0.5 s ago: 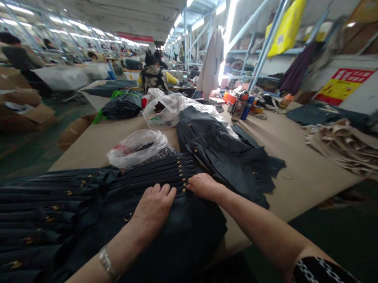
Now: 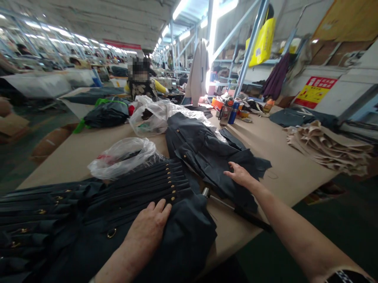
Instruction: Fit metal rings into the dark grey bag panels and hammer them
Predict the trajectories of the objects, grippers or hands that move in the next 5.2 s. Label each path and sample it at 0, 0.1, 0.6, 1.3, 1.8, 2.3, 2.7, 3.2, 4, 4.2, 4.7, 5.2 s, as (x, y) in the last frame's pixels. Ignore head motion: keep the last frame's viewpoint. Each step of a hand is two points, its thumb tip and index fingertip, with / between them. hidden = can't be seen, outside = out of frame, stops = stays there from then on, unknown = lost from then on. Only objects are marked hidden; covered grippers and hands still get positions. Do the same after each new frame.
dark grey bag panel with brass zipper: (220, 169) (220, 169) (223, 169) (216, 173) (209, 185) (210, 190) (227, 150) outside (154, 267) (158, 249) (157, 245) (157, 245)
left hand: (158, 217)/(170, 208) (159, 217)/(171, 208) (157, 218)/(170, 207) (155, 219)/(170, 206) (156, 220)/(171, 207) (158, 220)/(171, 207) (161, 205)/(170, 194) outside (135, 220)/(140, 218) (156, 232)/(171, 215) (153, 233)/(171, 216) (152, 233)/(171, 216)
right hand: (225, 172)/(227, 164) (219, 174)/(222, 164) (219, 163)/(222, 157) (205, 174)/(200, 169) (222, 170)/(219, 172) (224, 186)/(224, 187) (239, 139)/(240, 141) unknown

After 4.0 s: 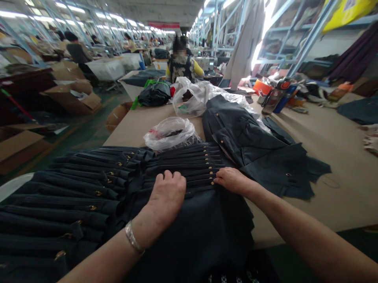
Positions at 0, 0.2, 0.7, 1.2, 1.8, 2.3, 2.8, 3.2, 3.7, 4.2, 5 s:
dark grey bag panel with brass zipper: (195, 228) (197, 215) (195, 212) (195, 212) (195, 212) (195, 212) (195, 212) (195, 212) (195, 212) (195, 212) hidden
dark grey bag panel with brass zipper: (276, 171) (276, 171) (276, 171) (276, 171) (276, 171) (276, 162) (276, 157) (268, 163) (341, 157) outside (196, 227)
left hand: (180, 187)/(182, 186) (195, 202)/(207, 192) (192, 201)/(206, 192) (192, 201)/(206, 192) (191, 202)/(205, 192) (192, 201)/(206, 192) (191, 202)/(206, 193) (192, 202)/(205, 192) (202, 196)/(208, 190) (193, 254)/(190, 265) (194, 204)/(201, 195)
right hand: (213, 180)/(218, 184) (221, 178)/(222, 177) (284, 180)/(274, 178) (286, 184)/(280, 183) (291, 180)/(279, 176) (284, 176)/(285, 180) (277, 165)/(272, 163) (275, 179)/(272, 181) (339, 132)/(325, 133) unknown

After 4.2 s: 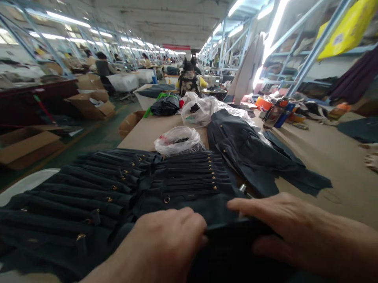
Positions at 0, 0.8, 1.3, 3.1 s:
dark grey bag panel with brass zipper: (233, 252) (198, 224) (195, 220) (195, 220)
dark grey bag panel with brass zipper: (248, 161) (248, 161) (248, 164) (229, 241)
left hand: (199, 230)/(196, 241) (197, 204)/(204, 197) (200, 213)/(208, 204) (205, 267)/(207, 249)

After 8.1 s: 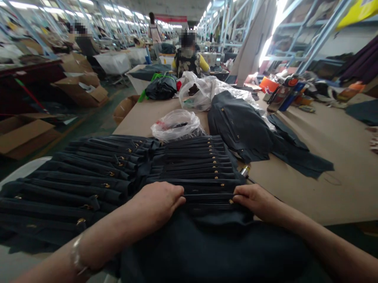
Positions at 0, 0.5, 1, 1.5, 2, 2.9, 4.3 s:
dark grey bag panel with brass zipper: (210, 240) (203, 229) (198, 212) (198, 212) hidden hidden hidden
dark grey bag panel with brass zipper: (243, 132) (243, 132) (243, 132) (251, 121) (236, 229) (216, 231) (200, 205)
left hand: (183, 199)/(176, 205) (191, 190)/(191, 190) (206, 225)/(218, 205) (209, 223)/(218, 200) (211, 209)/(202, 219) (213, 211)/(219, 204) (216, 210)/(221, 202)
right hand: (233, 197)/(238, 204) (225, 187)/(230, 193) (235, 135)/(228, 136) (248, 105)/(248, 109) (250, 220)/(230, 195) (230, 200)/(237, 204) (243, 79)/(240, 80)

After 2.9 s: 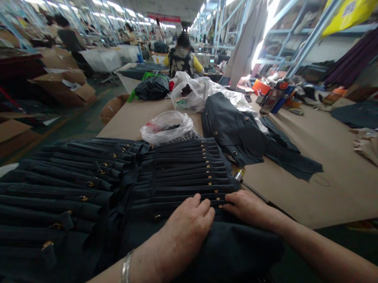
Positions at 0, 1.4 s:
dark grey bag panel with brass zipper: (210, 244) (193, 215)
right hand: (224, 207)/(232, 210) (236, 80)/(234, 81)

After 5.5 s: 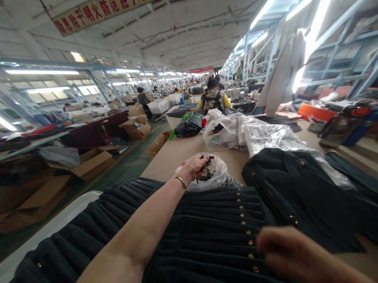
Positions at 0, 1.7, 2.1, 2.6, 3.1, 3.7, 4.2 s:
bunch of metal rings with dark tabs: (204, 168) hidden (223, 182) (227, 181) (228, 180) (228, 181) (224, 178)
right hand: (254, 230)/(248, 229) (233, 182)/(235, 185) (241, 192)/(233, 187) (239, 190)/(234, 186) (241, 188)/(239, 188) (244, 188)/(236, 186) (233, 180)/(230, 180)

